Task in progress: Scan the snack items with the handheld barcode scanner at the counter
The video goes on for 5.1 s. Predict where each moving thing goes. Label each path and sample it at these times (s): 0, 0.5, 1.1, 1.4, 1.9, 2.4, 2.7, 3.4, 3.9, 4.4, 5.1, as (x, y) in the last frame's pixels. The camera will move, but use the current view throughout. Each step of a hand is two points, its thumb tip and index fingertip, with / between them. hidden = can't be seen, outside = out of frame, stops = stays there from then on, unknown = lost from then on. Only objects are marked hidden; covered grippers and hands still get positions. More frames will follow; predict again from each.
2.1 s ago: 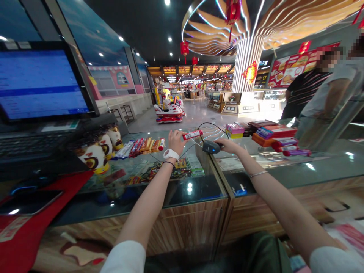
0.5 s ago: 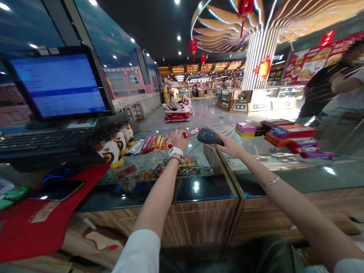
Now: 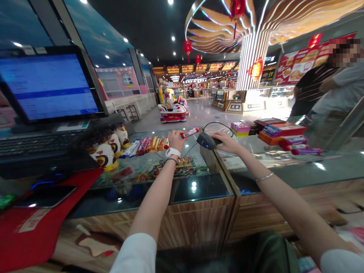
black handheld barcode scanner: (208, 141) (217, 145) stops
red and white candy stick: (189, 133) (195, 133) (196, 134) (195, 132) (180, 137) (175, 143) (173, 145) (172, 144) (172, 144) (172, 140) (172, 140)
left hand: (186, 138)/(184, 135) (191, 139)/(190, 135) (193, 139)/(191, 136) (193, 138)/(190, 135) (179, 145)/(178, 141) (174, 149)/(175, 146) (172, 150)/(173, 148) (168, 153)/(171, 146) (167, 153)/(170, 145) (167, 153)/(169, 143) (199, 159)/(203, 146)
right hand: (215, 146)/(208, 138) (225, 145)/(215, 142) (224, 140)/(216, 133) (202, 144)/(198, 133) (180, 150)/(179, 136) (176, 149)/(175, 143) (174, 151)/(174, 146) (174, 154)/(170, 145) (174, 154)/(171, 145) (175, 155)/(172, 143) (210, 159)/(204, 143)

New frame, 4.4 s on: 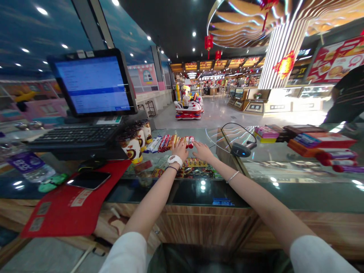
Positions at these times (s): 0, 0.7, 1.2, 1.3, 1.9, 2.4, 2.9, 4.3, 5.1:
purple candy stick: (349, 169) (349, 169) (349, 169) (349, 169) (345, 165) (341, 161) (336, 156) (223, 133) (226, 137)
left hand: (186, 151)/(189, 141) (221, 161)/(225, 148) (282, 174)/(292, 162) (295, 176)/(305, 164) (335, 166)/(341, 156) (333, 166)/(337, 160) (325, 160)/(332, 153) (218, 136)/(218, 131) (219, 140)/(219, 136)
right hand: (194, 153)/(192, 142) (232, 163)/(227, 145) (298, 168)/(298, 152) (311, 169)/(310, 154) (358, 169)/(354, 155) (352, 167)/(341, 156) (348, 161)/(339, 152) (228, 138)/(225, 128) (234, 140)/(231, 132)

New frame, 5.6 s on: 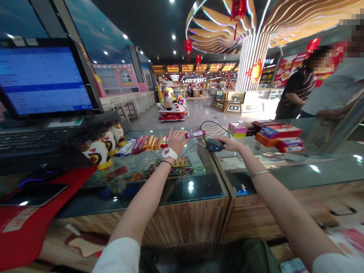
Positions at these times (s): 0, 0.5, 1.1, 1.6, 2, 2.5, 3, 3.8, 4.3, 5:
black handheld barcode scanner: (215, 145) (209, 143) (200, 140) (199, 141) (199, 141) (202, 146) (215, 145) stops
purple candy stick: (195, 134) (192, 134) (186, 132) (183, 135) (184, 134) (187, 133) (192, 135) (193, 135) (192, 136) (174, 141)
left hand: (188, 138)/(189, 134) (186, 138)/(186, 134) (181, 137)/(180, 134) (179, 139)/(179, 136) (179, 139)/(179, 136) (182, 138)/(181, 136) (187, 139)/(186, 137) (188, 140)/(186, 138) (192, 143)/(189, 143) (171, 144)/(173, 145)

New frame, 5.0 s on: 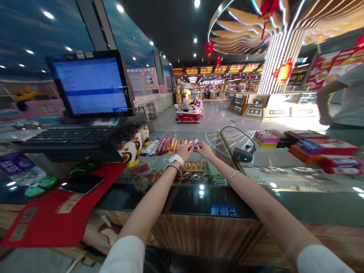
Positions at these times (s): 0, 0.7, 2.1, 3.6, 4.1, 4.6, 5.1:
purple candy stick: hidden hidden (356, 163) (344, 153) (315, 156) (285, 147) (287, 148)
bunch of red and purple candy sticks: (340, 165) (340, 165) (340, 165) (340, 159) (308, 161) (283, 152) (285, 155)
left hand: (193, 147)/(195, 148) (190, 151)/(191, 146) (213, 157)/(216, 147) (322, 169)/(323, 154) (297, 170)/(295, 153) (268, 153)/(272, 146) (269, 150)/(272, 146)
right hand: (194, 150)/(195, 145) (198, 154)/(195, 146) (223, 159)/(217, 144) (328, 167)/(334, 148) (297, 167)/(303, 150) (274, 157)/(279, 142) (286, 154)/(282, 144)

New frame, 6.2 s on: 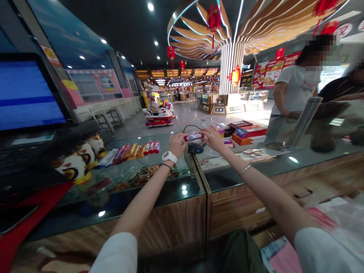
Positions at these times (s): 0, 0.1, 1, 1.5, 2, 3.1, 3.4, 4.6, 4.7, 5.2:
black handheld barcode scanner: (196, 148) (196, 148) (196, 148) (198, 148) (194, 148) (177, 147) (176, 150) (192, 148) stops
purple candy stick: (194, 137) (188, 136) (180, 142) (173, 142) (172, 142) (165, 142) (165, 143) (168, 142) stops
left hand: (187, 141)/(188, 137) (182, 141)/(182, 136) (173, 146)/(175, 141) (168, 146)/(168, 142) (166, 146)/(167, 142) (162, 148)/(161, 145) (161, 148)/(161, 146) (164, 148)/(164, 145) stops
right hand: (201, 138)/(197, 134) (195, 137)/(191, 134) (188, 143)/(184, 137) (207, 148)/(197, 139) (200, 149)/(193, 145) (180, 155)/(178, 146) (180, 157)/(176, 146) (200, 151)/(191, 144) (201, 152)/(192, 145) (201, 148)/(193, 145)

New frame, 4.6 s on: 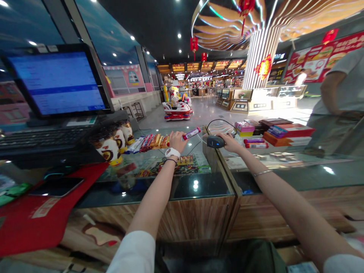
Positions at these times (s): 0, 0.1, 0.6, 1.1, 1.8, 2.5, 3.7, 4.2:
purple candy stick: (192, 133) (191, 134) (193, 134) (191, 131) (183, 135) (185, 140) stops
left hand: (187, 139)/(187, 136) (187, 139)/(187, 136) (188, 139)/(187, 136) (190, 137)/(187, 136) (181, 140)/(183, 141) (180, 148)/(180, 141) (181, 147)/(181, 137) (213, 152)/(217, 141)
right hand: (224, 146)/(214, 138) (224, 147)/(215, 139) (226, 143)/(217, 139) (191, 144)/(194, 128) (183, 142)/(181, 136) (184, 147)/(185, 141) (189, 148)/(184, 138) (223, 148)/(219, 136)

